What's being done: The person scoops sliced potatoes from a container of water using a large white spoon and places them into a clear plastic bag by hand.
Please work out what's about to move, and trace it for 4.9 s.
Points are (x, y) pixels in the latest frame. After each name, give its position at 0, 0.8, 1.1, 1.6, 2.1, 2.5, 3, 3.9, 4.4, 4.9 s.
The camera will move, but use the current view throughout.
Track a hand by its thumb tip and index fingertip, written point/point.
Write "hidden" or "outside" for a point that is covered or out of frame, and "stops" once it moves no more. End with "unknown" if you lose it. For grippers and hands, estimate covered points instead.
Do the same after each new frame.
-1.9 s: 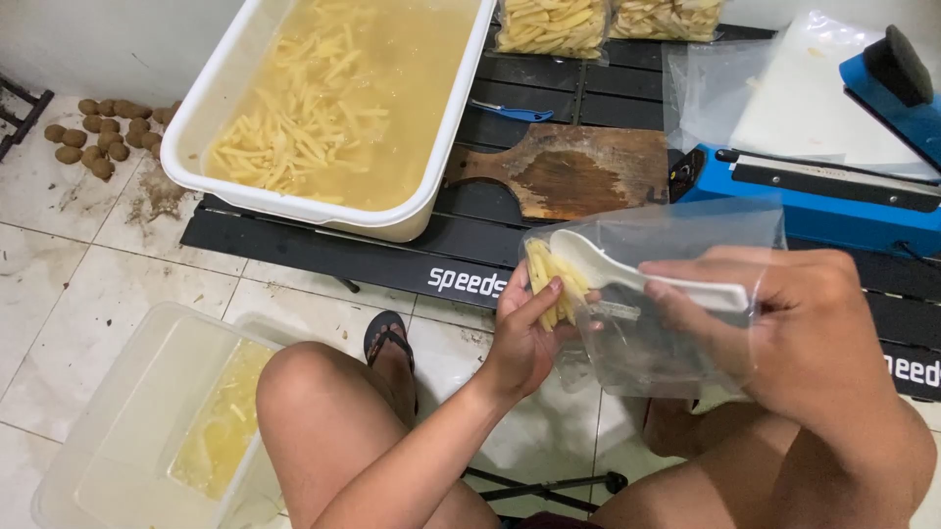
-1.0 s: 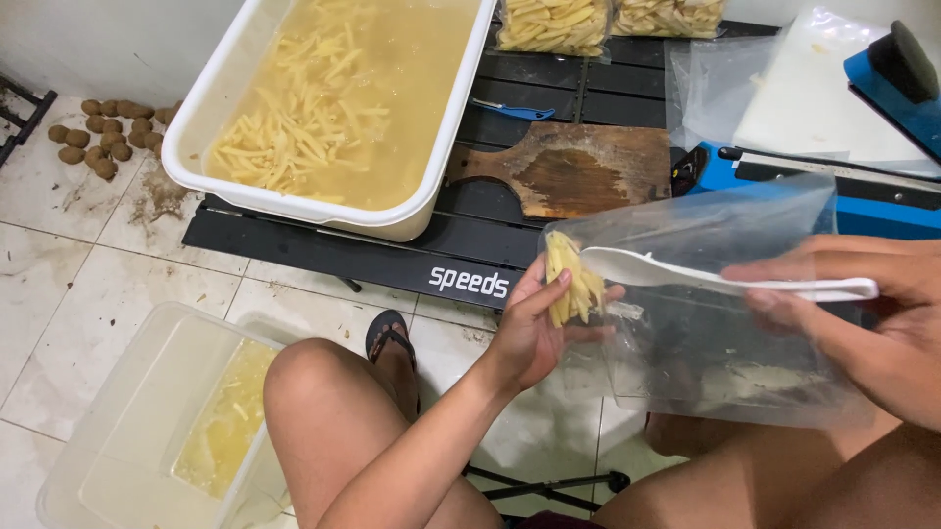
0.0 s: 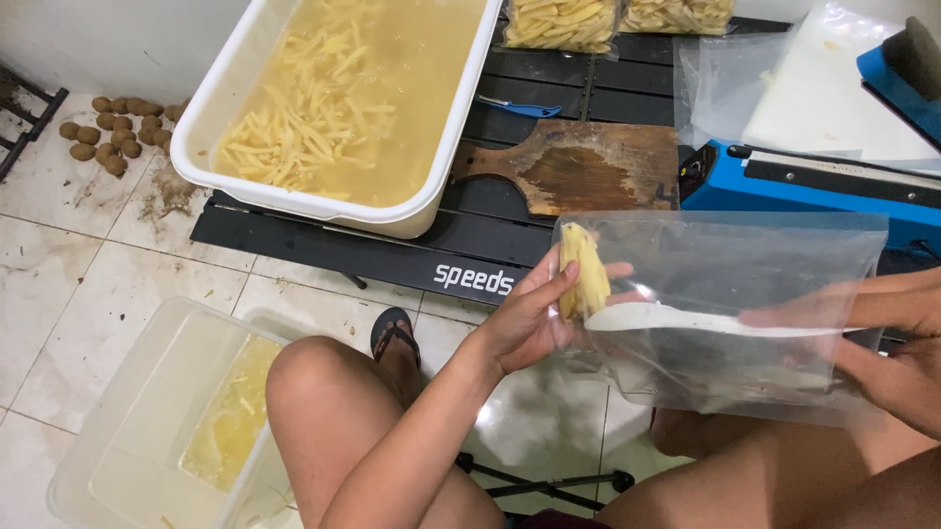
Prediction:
clear plastic bag with potato strips: (718, 312) (716, 310) (707, 314) (709, 314) (698, 310) (721, 328) (717, 316) (708, 302) (710, 311) (711, 315)
large white plastic spoon: (713, 323) (741, 334) (711, 332) (706, 307) (691, 319) (699, 324) (673, 305) (745, 303) (700, 276) (703, 279)
left hand: (576, 265)/(597, 231) (579, 264)/(608, 248) (580, 265)/(608, 249) (596, 286)/(613, 261) (590, 276)/(604, 258) (610, 327)/(612, 255) (609, 322)/(606, 247) (572, 255)/(601, 244) (582, 266)/(594, 255) (572, 260)/(608, 253)
right hand: (775, 344)/(737, 323) (766, 343)/(733, 325) (737, 349)/(703, 330) (734, 327)/(712, 302) (720, 334)/(691, 321) (727, 341)/(703, 332) (698, 317)/(687, 301) (762, 310)/(757, 296) (769, 291)/(739, 277) (785, 307)/(756, 287)

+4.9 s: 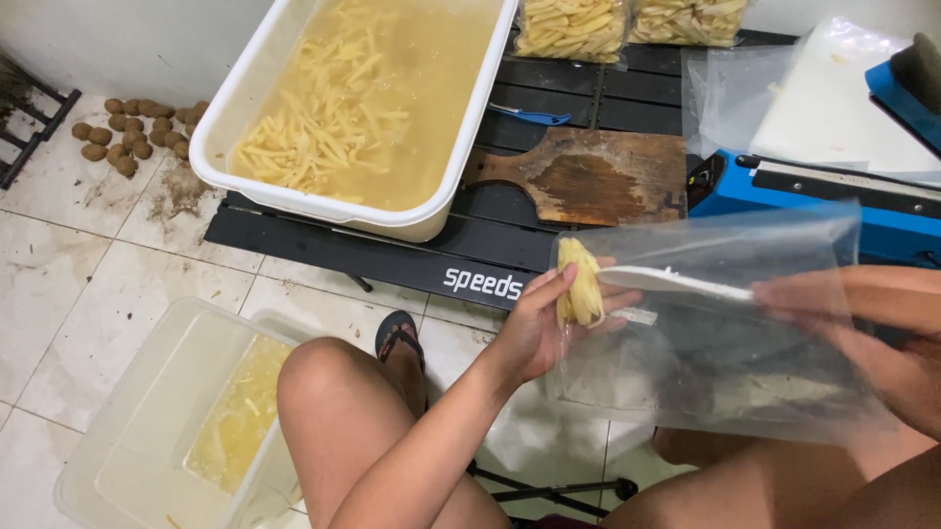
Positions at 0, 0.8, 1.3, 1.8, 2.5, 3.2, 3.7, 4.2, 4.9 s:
clear plastic bag with potato strips: (716, 323) (716, 334) (709, 316) (729, 342) (721, 339) (726, 343) (685, 285) (210, 144) (148, 151)
large white plastic spoon: (709, 288) (687, 299) (708, 332) (700, 307) (696, 297) (696, 290) hidden hidden (485, 22)
left hand: (579, 267)/(614, 260) (575, 262)/(616, 265) (568, 254)/(607, 253) (582, 266)/(622, 267) (581, 270)/(617, 262) (579, 274)/(617, 252) (511, 244)/(538, 215) (171, 247)/(189, 198) (95, 297)/(117, 245)
right hand: (790, 317)/(761, 296) (770, 328)/(723, 305) (792, 356)/(749, 337) (788, 338)/(733, 320) (784, 328)/(735, 291) (777, 322)/(741, 294) unknown

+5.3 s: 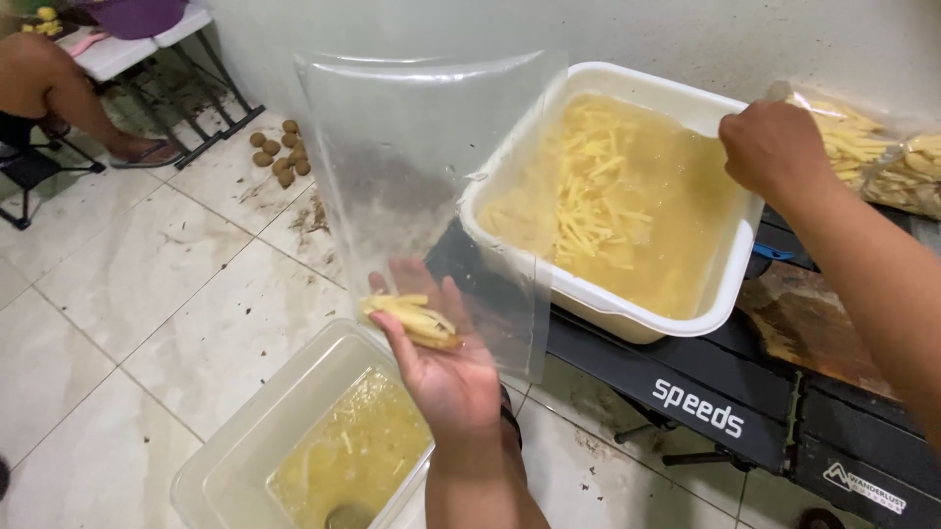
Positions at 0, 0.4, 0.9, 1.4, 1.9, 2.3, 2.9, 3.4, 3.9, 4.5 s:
clear plastic bag with potato strips: (434, 206) (465, 207) (423, 214) (316, 227) (351, 224) (402, 229) (426, 223) (438, 224) (446, 221) (463, 224)
large white plastic spoon: (713, 154) (690, 157) (659, 217) (657, 231) (711, 189) (641, 227) (665, 221) (651, 235) (659, 246) (653, 235)
spoonful of potato strips: hidden hidden hidden hidden hidden hidden hidden hidden (588, 255) (591, 234)
left hand: (378, 320)/(373, 277) (388, 306)/(375, 269) (349, 324)/(349, 276) (338, 325)/(352, 273) (361, 309)/(376, 275) (374, 308)/(386, 271) (381, 305)/(392, 270) (386, 303)/(398, 270) (394, 302)/(404, 268) (397, 294)/(411, 265)
right hand: (759, 150)/(758, 163) (715, 166)/(707, 171) (678, 202)/(659, 215) (684, 215)/(675, 234) (774, 189)/(784, 196) (688, 217)/(670, 221) (712, 204)/(697, 211) (698, 218)/(681, 228) (715, 237)/(696, 243) (709, 230)/(696, 243)

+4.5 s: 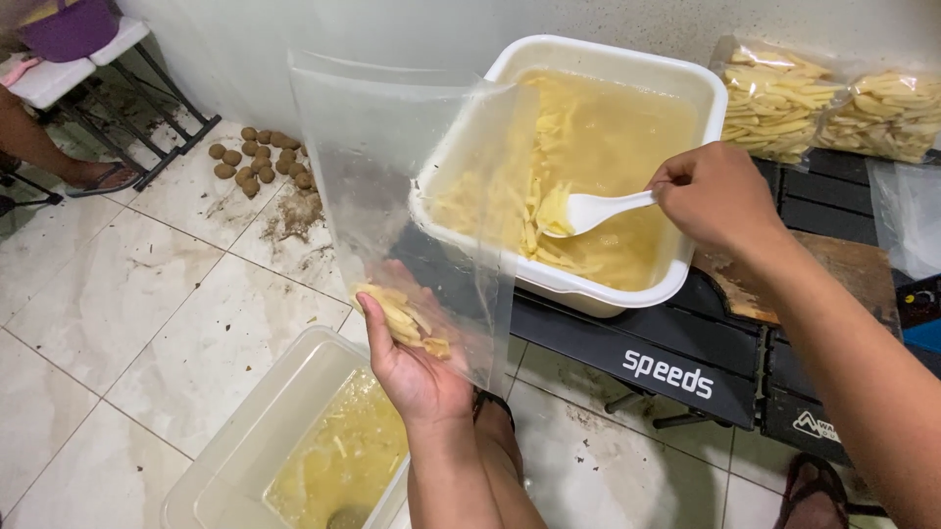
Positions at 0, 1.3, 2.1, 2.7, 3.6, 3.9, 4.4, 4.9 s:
clear plastic bag with potato strips: (419, 217) (430, 219) (427, 219) (425, 219) (478, 238) (624, 307) (716, 373) (761, 400)
large white plastic spoon: (615, 206) (608, 184) (609, 197) (576, 212) (738, 197) (897, 253) outside outside
spoonful of potato strips: (554, 212) (553, 189) (541, 219) (518, 238) (653, 202) (791, 246) (927, 305) (927, 370)
left hand: (357, 297)/(372, 265) (357, 295)/(377, 266) (350, 306)/(377, 265) (348, 304)/(376, 270) (400, 299)/(408, 265) (513, 323)/(505, 297) (618, 358)/(597, 331) (652, 367)/(640, 340)
right hand: (668, 194)/(657, 209) (665, 175)/(651, 184) (650, 177)/(635, 179) (612, 195)/(607, 210) (801, 173)/(779, 193) outside outside outside

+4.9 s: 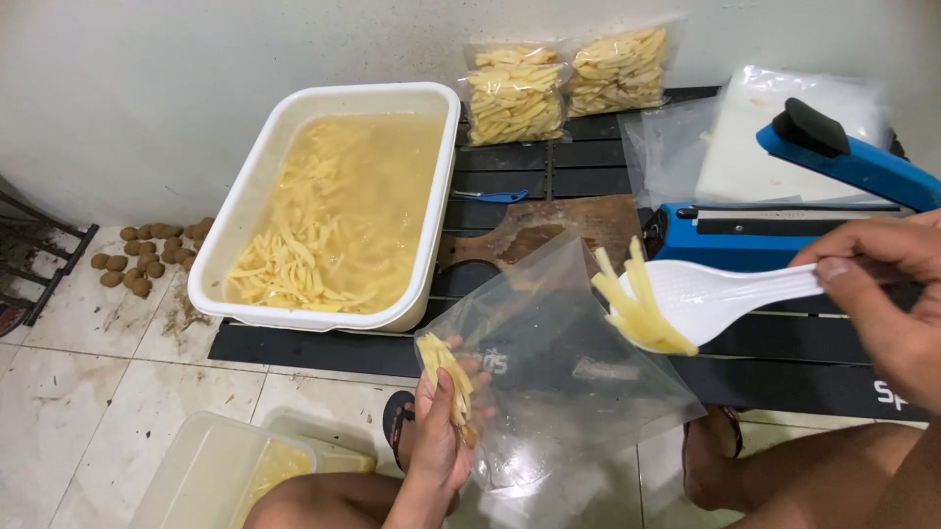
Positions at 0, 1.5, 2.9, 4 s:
clear plastic bag with potato strips: (551, 364) (593, 325) (670, 345) (678, 350)
large white plastic spoon: (762, 288) (536, 317) (693, 303) (710, 313)
spoonful of potato strips: (637, 304) (505, 340) (540, 354) (555, 368)
left hand: (442, 370)/(453, 342) (490, 343)/(538, 314) (541, 341)/(548, 309) (541, 343)/(565, 345)
right hand: (812, 261)/(793, 275) (589, 279)/(607, 280) (737, 292)/(723, 288) (752, 300)/(741, 307)

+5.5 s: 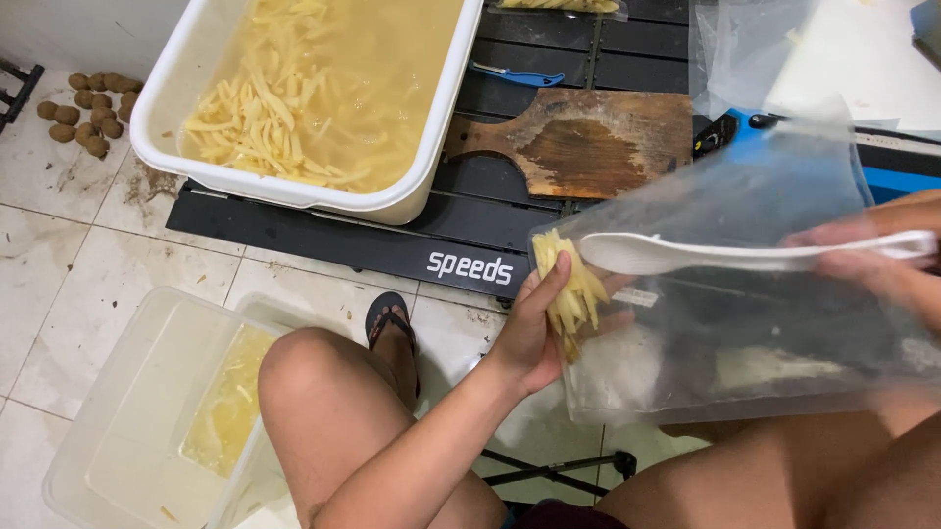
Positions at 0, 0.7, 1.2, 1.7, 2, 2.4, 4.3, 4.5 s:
clear plastic bag with potato strips: (728, 287) (726, 279) (724, 282) (720, 301) (719, 288) (709, 284) (721, 270) (722, 275)
large white plastic spoon: (750, 257) (763, 302) (685, 348) (670, 349) (667, 318) (653, 315) (756, 223) (738, 234)
spoonful of potato strips: (576, 289) (567, 277) (566, 282) (560, 278) (558, 273) (553, 271) (561, 268) (561, 268)
left hand: (564, 254)/(591, 250) (556, 241)/(594, 227) (559, 248)/(594, 233) (553, 244)/(588, 231) stops
right hand: (814, 263)/(792, 253) (866, 305)/(839, 273) (813, 309)/(782, 304) (767, 386)/(744, 338) (730, 274)/(768, 277) (745, 326)/(716, 288) (858, 234)/(859, 193) unknown

